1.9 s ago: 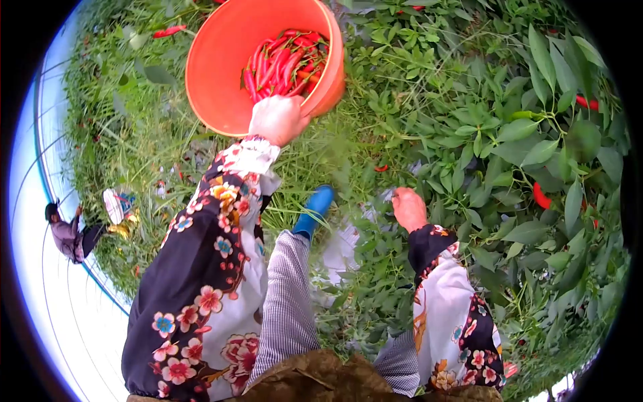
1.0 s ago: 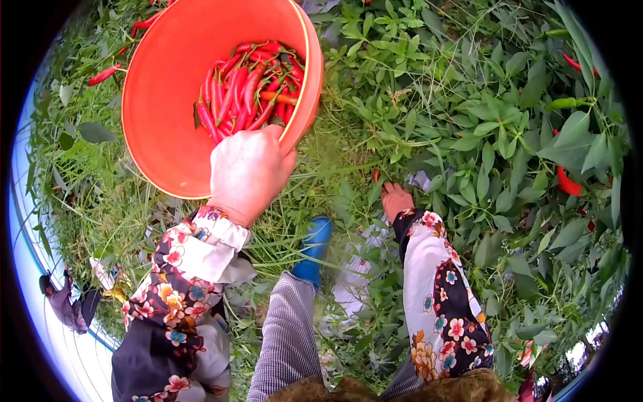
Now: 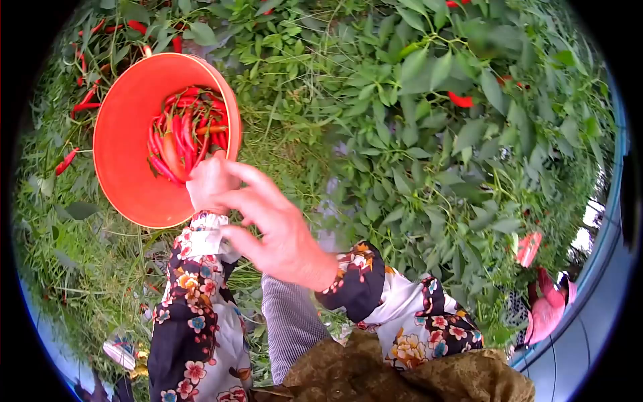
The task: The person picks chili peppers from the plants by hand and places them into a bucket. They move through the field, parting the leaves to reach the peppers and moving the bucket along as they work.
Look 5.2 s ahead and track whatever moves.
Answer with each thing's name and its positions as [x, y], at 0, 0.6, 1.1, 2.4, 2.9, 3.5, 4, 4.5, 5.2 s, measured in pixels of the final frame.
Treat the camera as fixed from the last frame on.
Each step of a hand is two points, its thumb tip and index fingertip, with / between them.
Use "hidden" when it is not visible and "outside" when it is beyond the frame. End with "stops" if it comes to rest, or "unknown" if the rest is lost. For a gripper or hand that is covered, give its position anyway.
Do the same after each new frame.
orange plastic bucket: [167, 139] [176, 134] [172, 137] [167, 149] stops
curved red chili: [460, 100] [460, 100] [460, 100] [501, 155] [460, 105] [462, 121] hidden hidden hidden
long red chili: hidden hidden hidden [474, 77] [461, 67] [442, 73] hidden hidden hidden
right hand: [236, 224]/[230, 193] [404, 261]/[391, 251] [387, 278]/[382, 263] [530, 124]/[524, 124] [480, 71]/[483, 69] [507, 73]/[491, 71] [387, 119]/[387, 118] [414, 130]/[412, 132] [427, 117]/[427, 116]

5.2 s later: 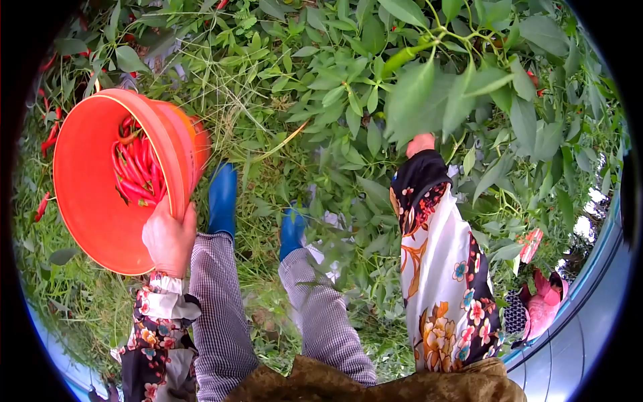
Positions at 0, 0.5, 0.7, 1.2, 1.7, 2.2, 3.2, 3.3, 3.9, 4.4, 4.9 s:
red chili: hidden [379, 132] [383, 167] [386, 235] [317, 339] hidden hidden hidden hidden hidden hidden
red chili: hidden hidden hidden hidden hidden hidden [439, 195] [447, 205] [466, 252] [358, 262] hidden
left hand: [189, 205]/[177, 201] [306, 257]/[305, 235] [325, 250]/[327, 238] [394, 240]/[390, 221] [352, 277]/[347, 282] [187, 214]/[179, 177] [320, 251]/[321, 241] [321, 248]/[322, 238] [324, 236]/[326, 225] [330, 237]/[331, 226] [324, 231]/[325, 220]
right hand: [419, 120]/[421, 117] [411, 131]/[410, 126] [433, 168]/[427, 169] [408, 232]/[401, 232] [354, 210]/[349, 210] [443, 203]/[443, 201] [464, 177]/[458, 178] [476, 190]/[469, 188] [497, 211]/[491, 212] [452, 178]/[411, 174] [405, 143]/[407, 146]

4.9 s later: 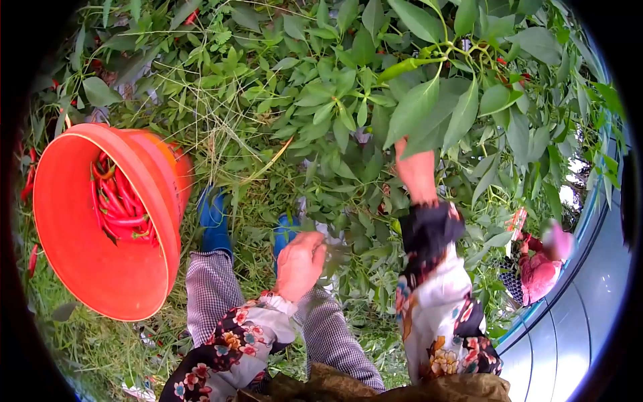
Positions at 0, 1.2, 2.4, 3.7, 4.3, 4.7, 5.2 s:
orange plastic bucket: [109, 218] [109, 218] [109, 218] [125, 221] [134, 157] hidden outside
left hand: [321, 248]/[320, 237] [343, 232]/[345, 219] [376, 219]/[367, 225] [109, 290]/[107, 282] [71, 331]/[47, 271] [159, 147]/[148, 75] [295, 195]/[281, 164]
right hand: [391, 151]/[392, 153] [373, 210]/[371, 201] [375, 219]/[370, 204] [149, 189]/[155, 160] [318, 146]/[291, 78] outside outside

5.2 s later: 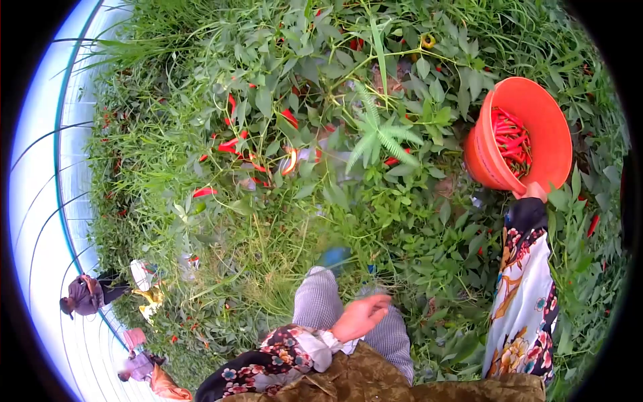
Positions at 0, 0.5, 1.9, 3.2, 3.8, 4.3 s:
red chili: hidden hidden [293, 164] [370, 157] [385, 280] hidden
left hand: [385, 310]/[388, 298] [345, 192]/[349, 186] [273, 138]/[278, 145] [287, 190]/[287, 187] [373, 227]/[388, 218] [422, 250]/[427, 231]
right hand: [526, 191]/[527, 187] [534, 186]/[530, 187] [297, 153]/[294, 150] [336, 179]/[337, 173] [372, 254]/[386, 245] [513, 175]/[519, 166]

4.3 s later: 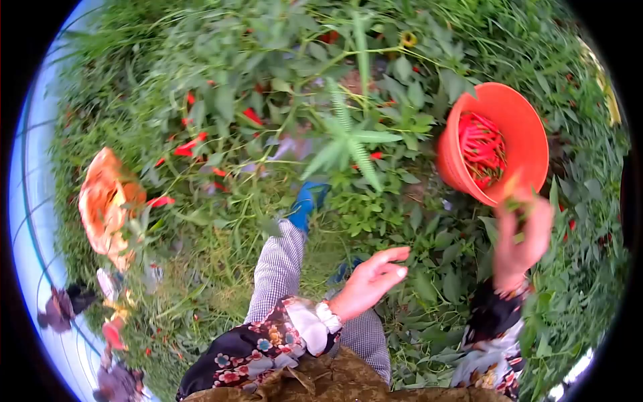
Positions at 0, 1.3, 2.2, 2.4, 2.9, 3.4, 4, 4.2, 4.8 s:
leafy chili branch: hidden [392, 144] [372, 155] [370, 154] [374, 163] [378, 154] [371, 151] [371, 144] [352, 156]
red chili: hidden hidden [380, 175] [379, 178] [420, 240] hidden hidden hidden hidden
small red chili: hidden hidden hidden hidden hidden hidden [384, 141] [405, 147] [427, 208]
left hand: [402, 272]/[405, 249] [371, 179]/[372, 177] [354, 168]/[353, 188] [352, 169]/[353, 188] [370, 191]/[373, 191] [365, 191]/[371, 197] [375, 200]/[381, 201] [381, 182]/[389, 180] [355, 157]/[368, 160]
right hand: [505, 202]/[514, 196] [383, 185]/[384, 186] [387, 191]/[383, 181] [381, 207]/[378, 195] [379, 222]/[387, 223] [503, 143]/[509, 137] [397, 153]/[391, 132] [396, 151]/[394, 138] [385, 194]/[386, 184]

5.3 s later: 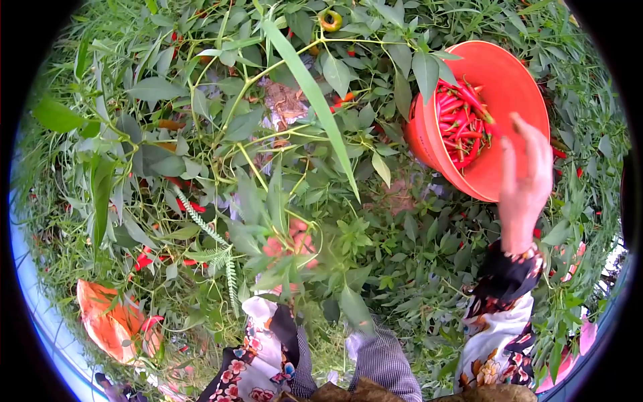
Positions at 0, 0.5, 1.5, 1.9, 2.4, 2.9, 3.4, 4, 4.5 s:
leafy chili branch: [281, 226] [322, 219] [330, 206] hidden hidden hidden hidden hidden hidden
long orange-red chili: [342, 102] [342, 102] [370, 115] [450, 215] [411, 310] hidden hidden hidden hidden
pointed red chili: hidden hidden hidden [386, 157] [419, 206] [414, 208] [390, 241] [480, 162] hidden
left hand: [270, 232]/[296, 223] [287, 225]/[300, 220] [291, 229]/[297, 226] [368, 256]/[378, 236] [376, 234]/[379, 226] [370, 232]/[376, 226] [373, 240]/[376, 234] [352, 243]/[358, 246] [341, 247]/[343, 263]
right hand: [501, 141]/[505, 123] [364, 104]/[361, 102] [387, 146]/[394, 151] [409, 233]/[401, 235] [367, 306]/[366, 298] [496, 199]/[502, 188] [397, 269]/[396, 260] [508, 190]/[514, 175] [394, 183]/[398, 176]

